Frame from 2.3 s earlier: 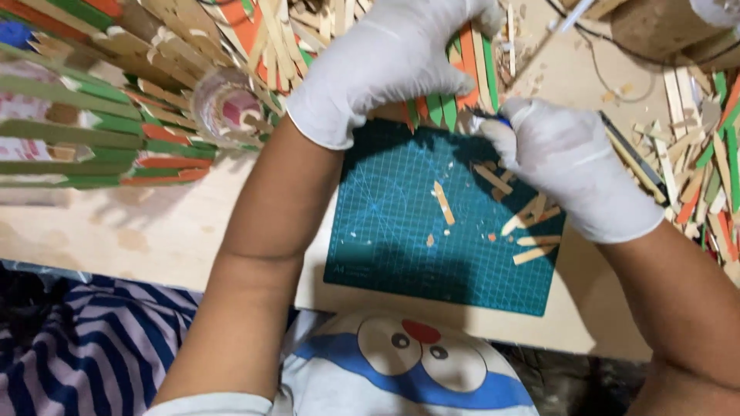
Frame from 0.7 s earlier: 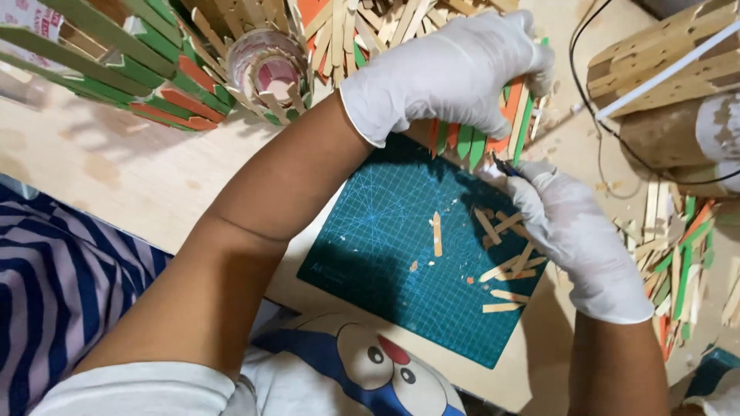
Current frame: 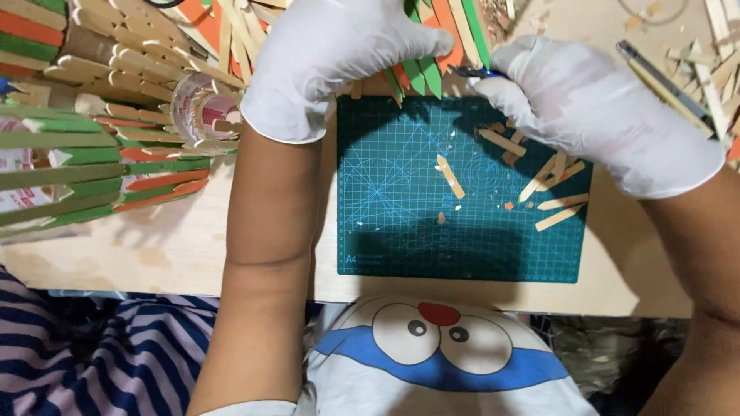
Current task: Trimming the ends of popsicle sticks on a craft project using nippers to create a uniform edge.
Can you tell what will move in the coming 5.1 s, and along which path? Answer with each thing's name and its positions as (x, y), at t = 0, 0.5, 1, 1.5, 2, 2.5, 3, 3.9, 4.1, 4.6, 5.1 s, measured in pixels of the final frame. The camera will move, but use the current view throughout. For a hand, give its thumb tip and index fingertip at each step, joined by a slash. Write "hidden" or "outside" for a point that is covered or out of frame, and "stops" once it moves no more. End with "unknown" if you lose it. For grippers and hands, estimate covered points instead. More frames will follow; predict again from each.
tube covered in green, orange and plain popsicle sticks: (428, 40) (425, 48) (424, 32) (425, 15) (413, 18) (411, 14) (414, 15) (419, 24) stops
blue-handled nippers: (488, 74) (494, 72) (501, 70) (499, 69) (497, 99) (460, 106) (457, 97) (454, 85) (459, 87) (478, 85) (503, 85)
left hand: (447, 42)/(422, 26) (446, 38)/(418, 43) (447, 42)/(450, 4) (444, 36)/outside (438, 42)/outside (434, 37)/outside (433, 39)/outside (440, 31)/outside (443, 36)/outside (439, 39)/outside (441, 25)/outside
right hand: (483, 87)/(502, 78) (483, 89)/(498, 65) (487, 85)/(489, 82) (464, 88)/(509, 76) (496, 100)/(514, 133) (468, 106)/(457, 131) (468, 97)/(451, 100) (456, 94)/(449, 121) (455, 95)/(459, 123) (468, 97)/(467, 89) (489, 102)/(489, 83)

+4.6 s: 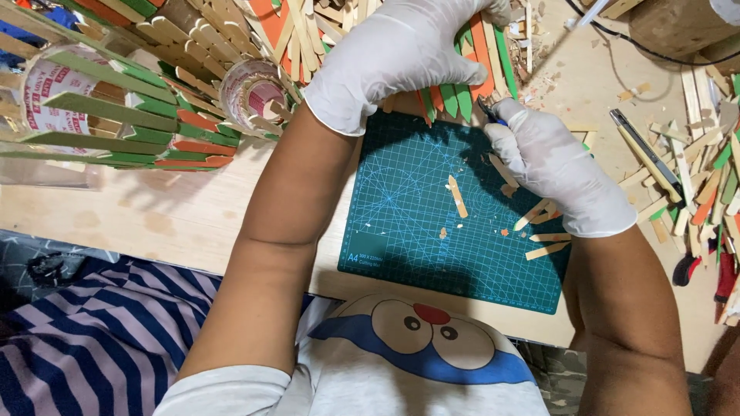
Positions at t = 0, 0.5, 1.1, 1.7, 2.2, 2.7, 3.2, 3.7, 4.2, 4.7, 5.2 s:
blue-handled nippers: (498, 119) (522, 122) (516, 110) (519, 111) (518, 108) (523, 105) (516, 99) (514, 116) (520, 109) (521, 104) (520, 100)
right hand: (489, 127)/(487, 122) (509, 133)/(509, 119) (496, 130)/(520, 114) (501, 126)/(516, 116) (501, 125)/(531, 108) (497, 127)/(549, 116) (536, 113)/(544, 98) (496, 137)/(543, 115) (501, 123)/(532, 117) (492, 120)/(542, 117) (495, 122)/(530, 104)

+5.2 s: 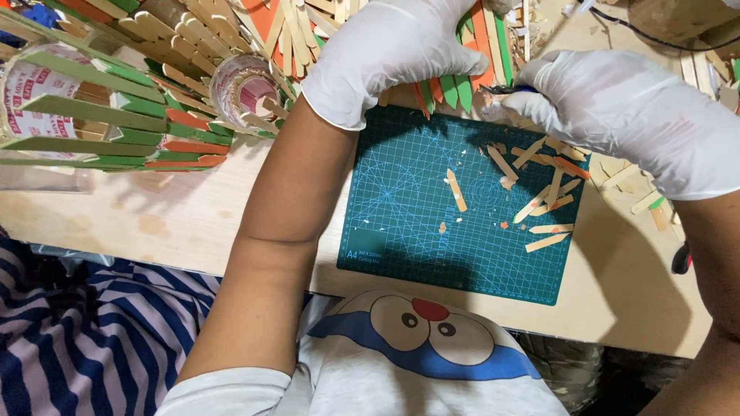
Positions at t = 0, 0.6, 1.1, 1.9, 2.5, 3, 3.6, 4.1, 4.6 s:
left hand: (481, 60)/(484, 6) (482, 61)/(488, 6) (473, 58)/(500, 4) (474, 61)/(494, 10) (472, 62)/(496, 9) stops
right hand: (493, 112)/(529, 92) (495, 115)/(555, 89) (499, 118)/(542, 110) (495, 114)/(543, 84) (496, 117)/(547, 82) (502, 117)/(548, 85) (495, 117)/(564, 88) (493, 115)/(559, 92) (496, 117)/(558, 98)

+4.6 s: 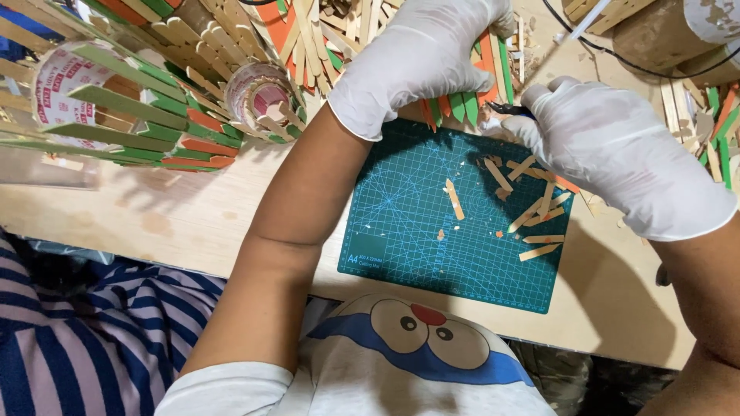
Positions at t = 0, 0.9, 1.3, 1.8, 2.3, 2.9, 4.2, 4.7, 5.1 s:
tube covered in green, orange and plain popsicle sticks: (465, 67) (466, 66) (467, 64) (465, 58) (466, 60) (465, 61) (462, 52) stops
blue-handled nippers: (519, 111) (517, 111) (513, 110) (515, 109) (530, 117) (520, 109) (516, 96) (516, 92) (524, 108)
left hand: (483, 84)/(499, 35) (483, 80)/(500, 33) (480, 82)/(501, 31) (479, 80)/(499, 28) (478, 77)/(498, 28) (479, 81)/(501, 30) (477, 74)/(498, 26) (480, 68)/(497, 29) (482, 67)/(493, 26)
right hand: (493, 132)/(549, 117) (499, 127)/(540, 124) (490, 123)/(531, 125) (495, 125)/(528, 126) (509, 134)/(551, 125) (497, 127)/(538, 126) (511, 114)/(526, 101) (510, 109)/(540, 93) (510, 121)/(526, 112)

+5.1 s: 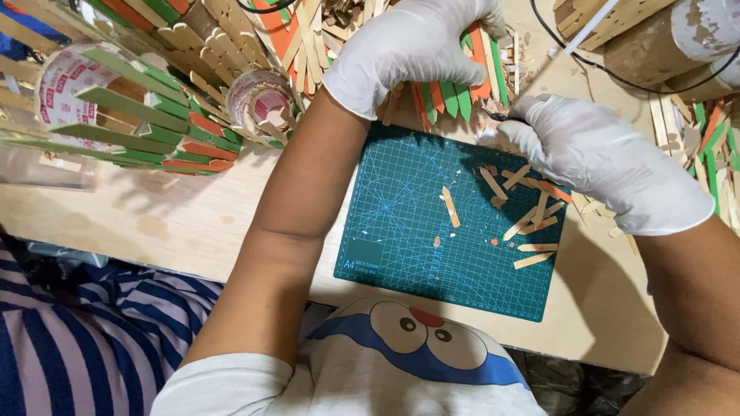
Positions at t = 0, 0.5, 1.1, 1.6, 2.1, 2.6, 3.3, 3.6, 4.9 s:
blue-handled nippers: (516, 119) (511, 103) (510, 95) (508, 95) stops
left hand: (476, 78)/(487, 40) (476, 72)/(488, 38) (477, 64)/(475, 42) (477, 64)/(475, 42) (477, 63)/(480, 30) (477, 61)/(481, 38) (471, 61)/(477, 39) (475, 62)/(471, 38) (472, 62)/(479, 27)
right hand: (502, 131)/(518, 123) (508, 115)/(519, 112) (508, 108)/(518, 97) (511, 105)/(512, 91) (514, 103)/(511, 94) (514, 101)/(509, 97) (503, 100)/(522, 95) (507, 108)/(513, 95) (503, 102)/(526, 99)

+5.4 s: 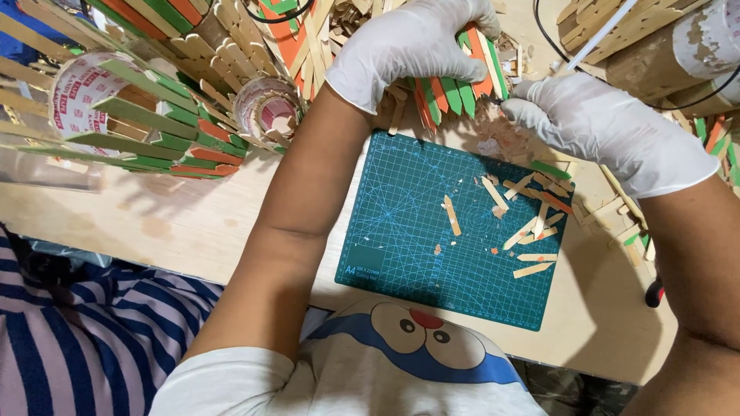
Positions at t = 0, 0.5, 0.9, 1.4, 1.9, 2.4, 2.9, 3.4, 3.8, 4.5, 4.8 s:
tube covered in green, orange and plain popsicle sticks: (456, 64) (458, 64) (460, 64) (504, 62) (510, 69) (506, 58) (516, 64) (518, 68) (555, 47) (477, 90) (464, 88)
blue-handled nippers: (506, 102) (508, 101) (517, 114) (546, 168) (534, 174) (536, 172) (531, 171) (491, 197) (505, 224) (509, 220) (493, 205)
left hand: (476, 76)/(486, 40) (481, 72)/(485, 44) (479, 72)/(488, 41) (516, 74)/(553, 17) (514, 90)/(564, 17) (505, 94)/(558, 14) (509, 94)/(564, 16) (508, 100)/(563, 20) (548, 87)/outside (430, 78)/(426, 44) (428, 89)/(415, 50)
right hand: (511, 112)/(509, 94) (515, 111)/(510, 90) (504, 133)/(532, 114) (514, 183)/(508, 150) (520, 183)/(515, 120) (521, 189)/(503, 123) (511, 180)/(499, 149) (504, 172)/(483, 162) (527, 215)/(512, 217) (479, 222)/(508, 212) (469, 224)/(491, 191)

